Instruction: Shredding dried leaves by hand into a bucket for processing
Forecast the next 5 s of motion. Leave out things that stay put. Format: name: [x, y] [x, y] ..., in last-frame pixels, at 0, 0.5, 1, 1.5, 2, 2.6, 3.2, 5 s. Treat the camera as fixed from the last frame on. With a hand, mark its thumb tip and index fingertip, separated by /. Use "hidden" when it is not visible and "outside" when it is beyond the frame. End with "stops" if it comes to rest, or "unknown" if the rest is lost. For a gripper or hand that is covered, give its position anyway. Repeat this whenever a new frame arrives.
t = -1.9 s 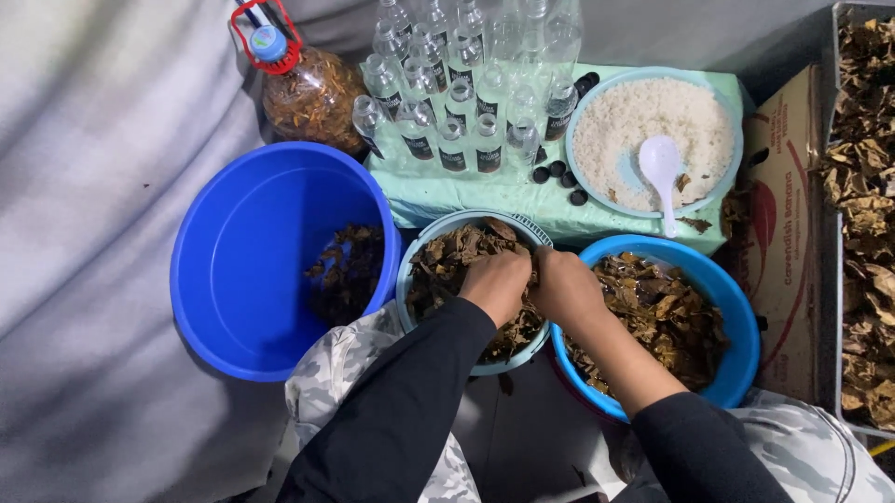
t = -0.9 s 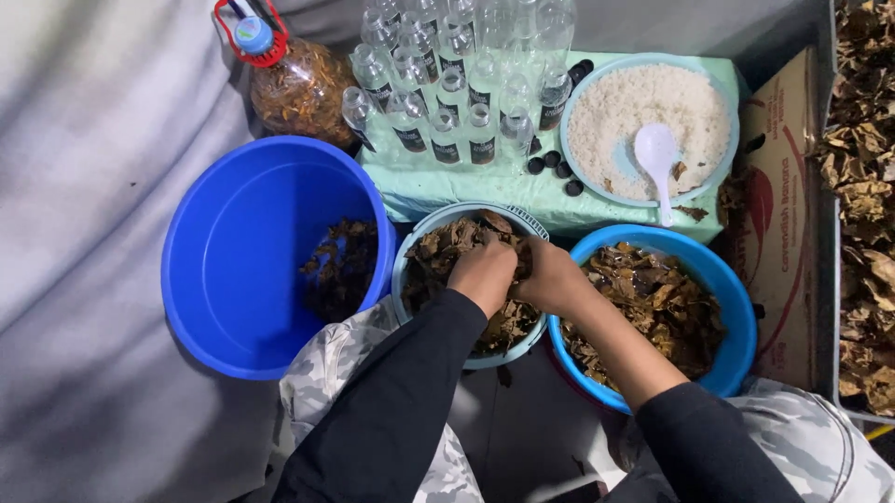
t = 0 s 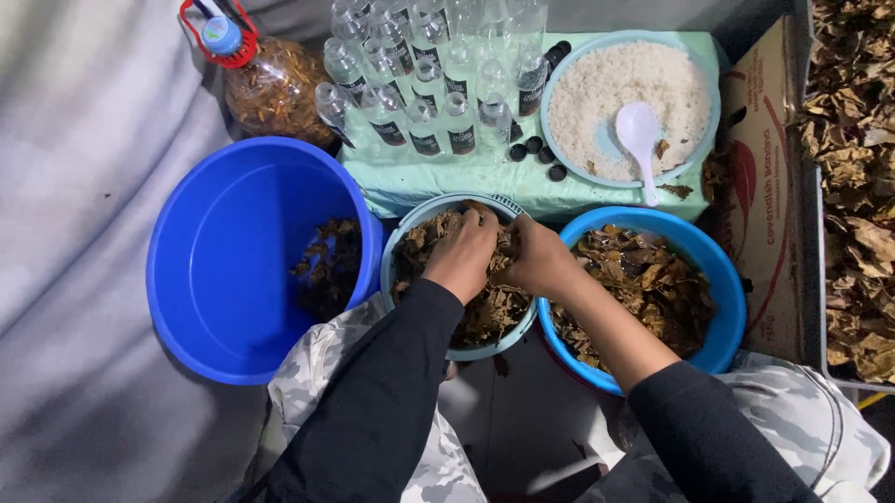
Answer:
handful of dried brown leaves: [505, 249] [496, 236] [476, 249] [468, 255] hidden hidden hidden hidden
left hand: [475, 250]/[487, 223] [472, 223]/[470, 239] [438, 253]/[458, 221] [436, 266]/[438, 267] [515, 263]/[508, 276] [868, 261]/outside [873, 285]/outside outside
right hand: [499, 267]/[511, 241] [493, 246]/[492, 248] [482, 267]/[476, 246] [479, 272]/[475, 247] [542, 287]/[544, 266] outside outside outside

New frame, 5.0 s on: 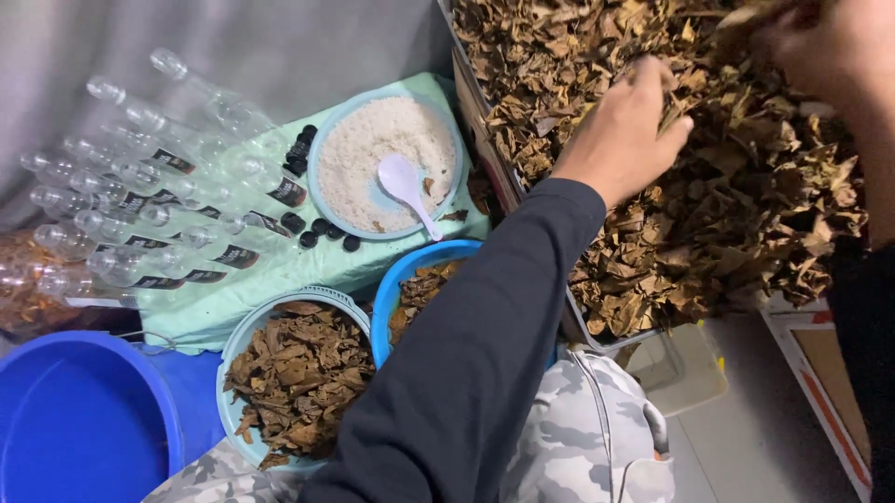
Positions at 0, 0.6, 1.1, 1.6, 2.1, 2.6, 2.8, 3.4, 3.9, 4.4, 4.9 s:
handful of dried brown leaves: hidden [653, 109] [668, 100] [597, 139] [371, 286] [335, 372] [332, 368] [328, 356] [322, 362] [338, 352] [339, 340]
left hand: [675, 118]/[665, 79] [644, 126]/[617, 149] [686, 136]/[625, 129] [576, 147]/[574, 150] [357, 297]/[350, 286] [313, 381]/[299, 316] [311, 375]/[294, 315] [333, 364]/[319, 374] [304, 380]/[305, 319] [316, 343]/[308, 378] [315, 344]/[313, 314]
right hand: [748, 43]/[761, 32] [660, 125]/[675, 85] [689, 69]/[695, 47] [602, 128]/[581, 114] [376, 295]/[374, 287] [345, 386]/[321, 368] [345, 377]/[322, 369] [333, 359]/[323, 353] [322, 374]/[319, 348] [351, 351]/[360, 347] [338, 338]/[334, 321]

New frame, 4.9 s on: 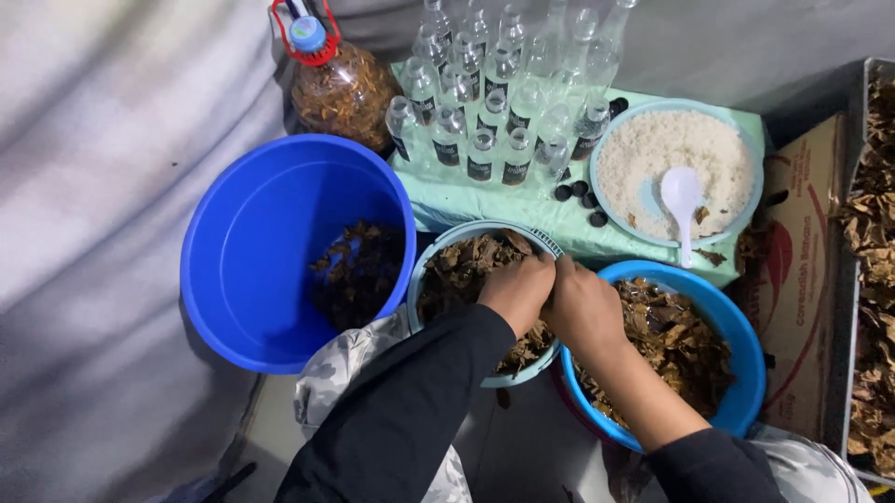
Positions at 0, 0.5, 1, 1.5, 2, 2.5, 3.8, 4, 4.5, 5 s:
left hand: [528, 278]/[537, 253] [532, 277]/[539, 268] [532, 281]/[527, 295] [529, 284]/[535, 266] [532, 283]/[539, 267] [525, 276]/[520, 301] [536, 289]/[535, 295] [537, 283]/[532, 301] [538, 277]/[533, 278] [531, 277]/[535, 266]
right hand: [560, 288]/[563, 273] [550, 290]/[563, 291] [557, 295]/[560, 304] [555, 295]/[556, 280] [558, 288]/[561, 278] [547, 292]/[560, 310] [556, 291]/[554, 280] [555, 288]/[553, 304] [558, 283]/[563, 279] [559, 279]/[569, 284]

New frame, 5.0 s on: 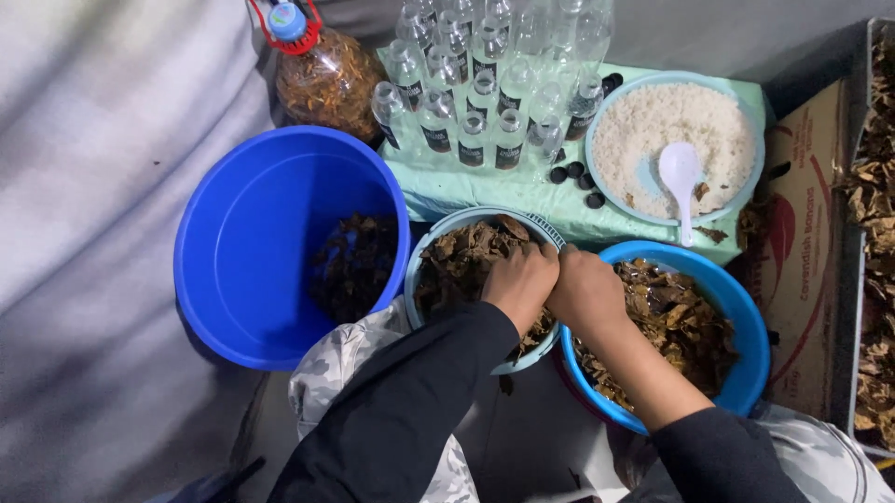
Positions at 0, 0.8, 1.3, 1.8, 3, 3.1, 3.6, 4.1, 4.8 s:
handful of dried brown leaves: [557, 272] [556, 267] [557, 277] [562, 276] [562, 271] [557, 275] [552, 281] [545, 275] [541, 255]
left hand: [531, 268]/[535, 257] [537, 269]/[537, 256] [538, 267]/[535, 268] [540, 263]/[533, 278] [534, 266]/[551, 240] [530, 270]/[550, 234] [530, 267]/[528, 279] [524, 269]/[525, 246] [522, 256]/[531, 231]
right hand: [559, 270]/[569, 274] [555, 255]/[565, 258] [555, 273]/[554, 261] [560, 271]/[564, 270] [554, 272]/[568, 291] [561, 267]/[570, 276] [563, 278]/[564, 291] [557, 274]/[555, 255] [558, 268]/[557, 236]

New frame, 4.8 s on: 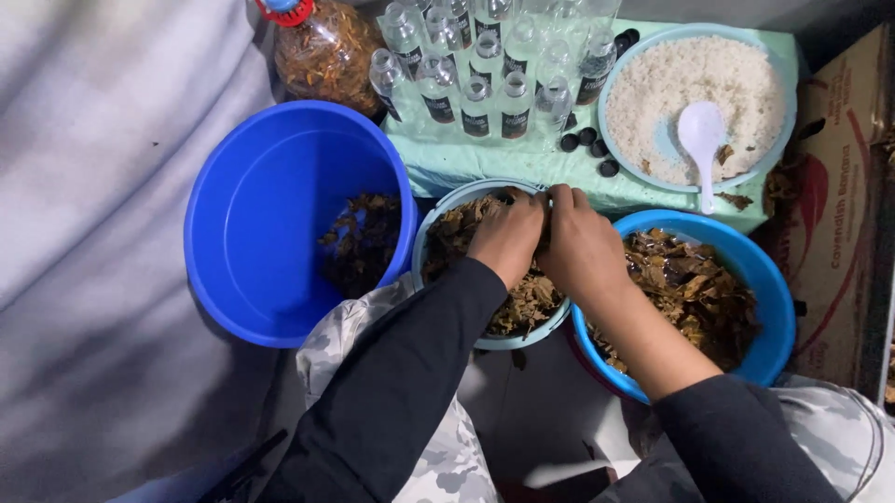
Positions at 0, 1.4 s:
handful of dried brown leaves: [544, 228] [565, 238]
left hand: [524, 230]/[533, 203] [537, 229]/[550, 212]
right hand: [561, 240]/[560, 207] [561, 255]/[569, 257]

